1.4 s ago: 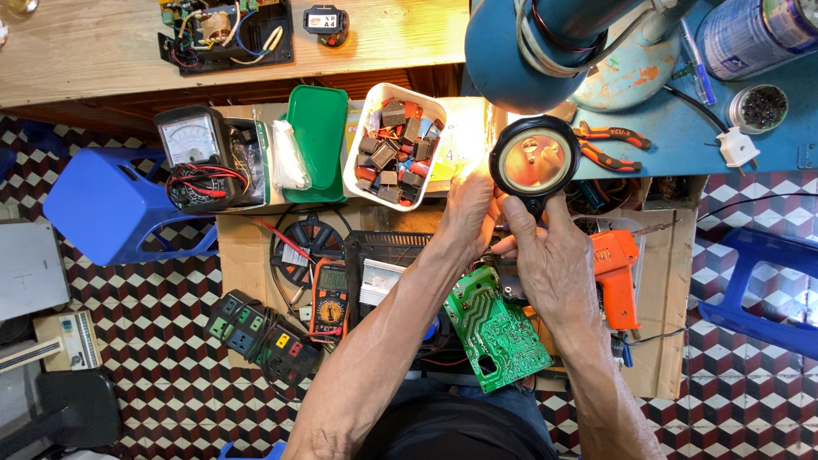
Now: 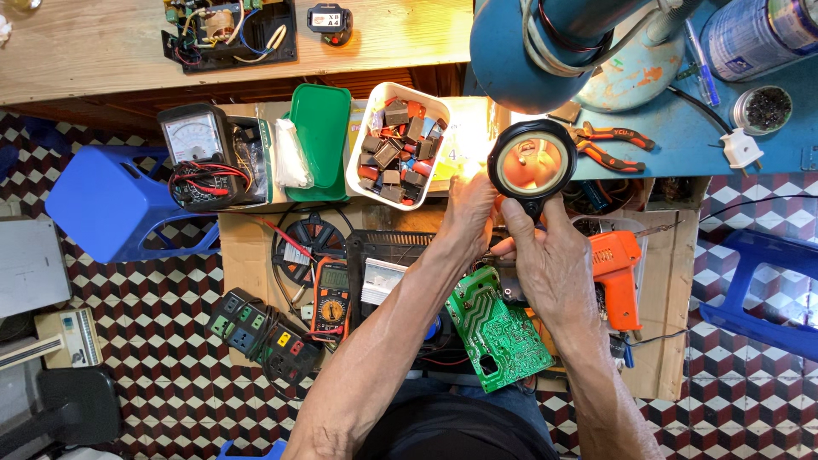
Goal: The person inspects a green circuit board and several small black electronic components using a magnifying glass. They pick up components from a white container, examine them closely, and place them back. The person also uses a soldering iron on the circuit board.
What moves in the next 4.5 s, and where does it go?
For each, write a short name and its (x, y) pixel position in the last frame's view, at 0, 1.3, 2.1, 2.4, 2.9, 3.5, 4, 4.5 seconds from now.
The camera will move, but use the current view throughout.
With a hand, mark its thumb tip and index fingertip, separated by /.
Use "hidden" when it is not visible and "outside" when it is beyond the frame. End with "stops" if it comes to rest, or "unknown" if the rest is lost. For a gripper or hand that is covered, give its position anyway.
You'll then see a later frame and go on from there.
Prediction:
left hand: (511, 166)/(517, 169) (505, 156)/(514, 151) (486, 150)/(504, 147) (489, 150)/(506, 147) (490, 150)/(508, 144) (492, 148)/(508, 146) (491, 147)/(508, 143) (495, 154)/(513, 155)

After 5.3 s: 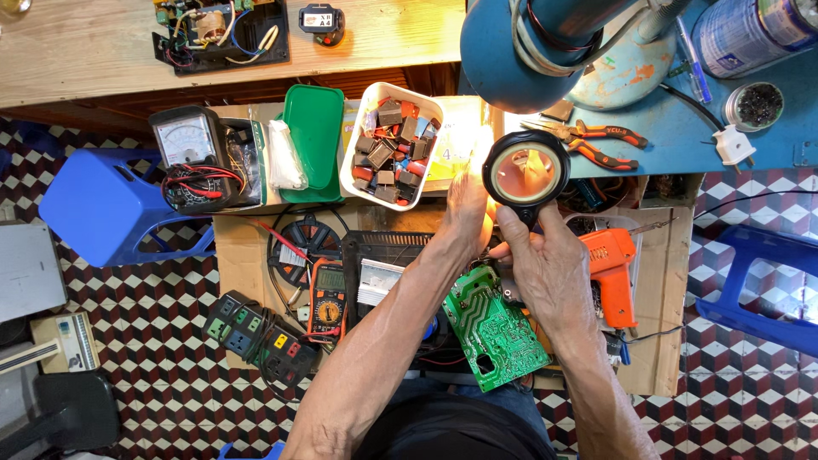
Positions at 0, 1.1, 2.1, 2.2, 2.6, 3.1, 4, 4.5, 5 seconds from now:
magnifying glass with black stand: (525, 171) outside outside stops
small black electronic component: (520, 158) hidden (468, 348) (476, 360) (470, 372) (453, 351) (472, 355) (483, 349) (484, 344)
left hand: (487, 160)/(505, 162) (502, 186)/(513, 172) (454, 357)/(449, 337) (461, 362)/(449, 339) (456, 376)/(434, 362) (444, 387)/(447, 336) (469, 381)/(468, 336) (483, 375)/(475, 336) (487, 367)/(481, 327)
right hand: (500, 215)/(509, 192) outside/(813, 248) unknown

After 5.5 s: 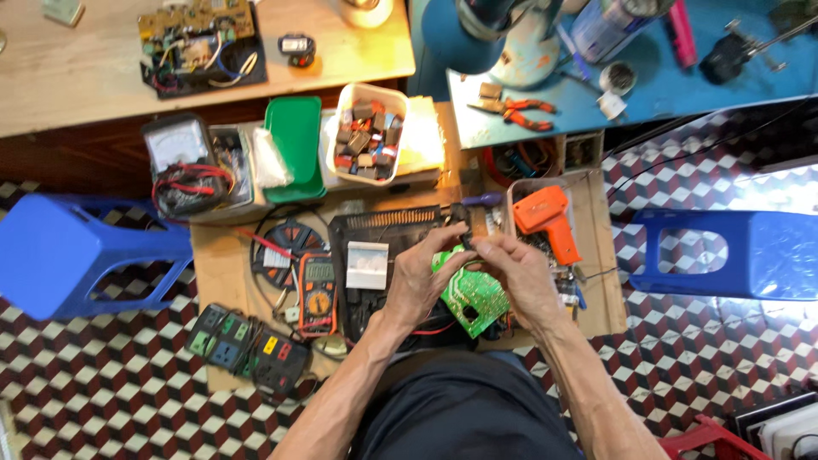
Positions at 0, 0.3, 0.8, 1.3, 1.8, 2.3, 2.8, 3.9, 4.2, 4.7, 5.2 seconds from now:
small black electronic component: (467, 241) (469, 238) (454, 188) (444, 169) (446, 172) (452, 186) (453, 189) (462, 193) (459, 194) (450, 204) (449, 207)
orange-handled needle-nose pliers: (510, 110) (510, 110) (508, 115) (495, 123) (501, 198) (483, 206) (482, 207) (486, 213) (479, 222) (478, 234) (475, 237)
left hand: (469, 256)/(459, 225) (473, 254)/(466, 223) (446, 185)/(445, 176) (440, 168)/(438, 160) (453, 182)/(440, 166) (457, 197)/(447, 178) (459, 199)/(450, 180) (466, 207)/(460, 182) (461, 204)/(458, 174) (453, 208)/(456, 196) (454, 213)/(460, 199)
right hand: (485, 246)/(473, 244) (489, 241)/(475, 242) (507, 139)/(517, 105) (500, 138)/(508, 126) (491, 214)/(486, 229) (478, 223)/(483, 237) (476, 224)/(481, 235) (475, 228)/(479, 239) (469, 234)/(468, 247) (475, 242)/(461, 255) (474, 244)/(460, 260)

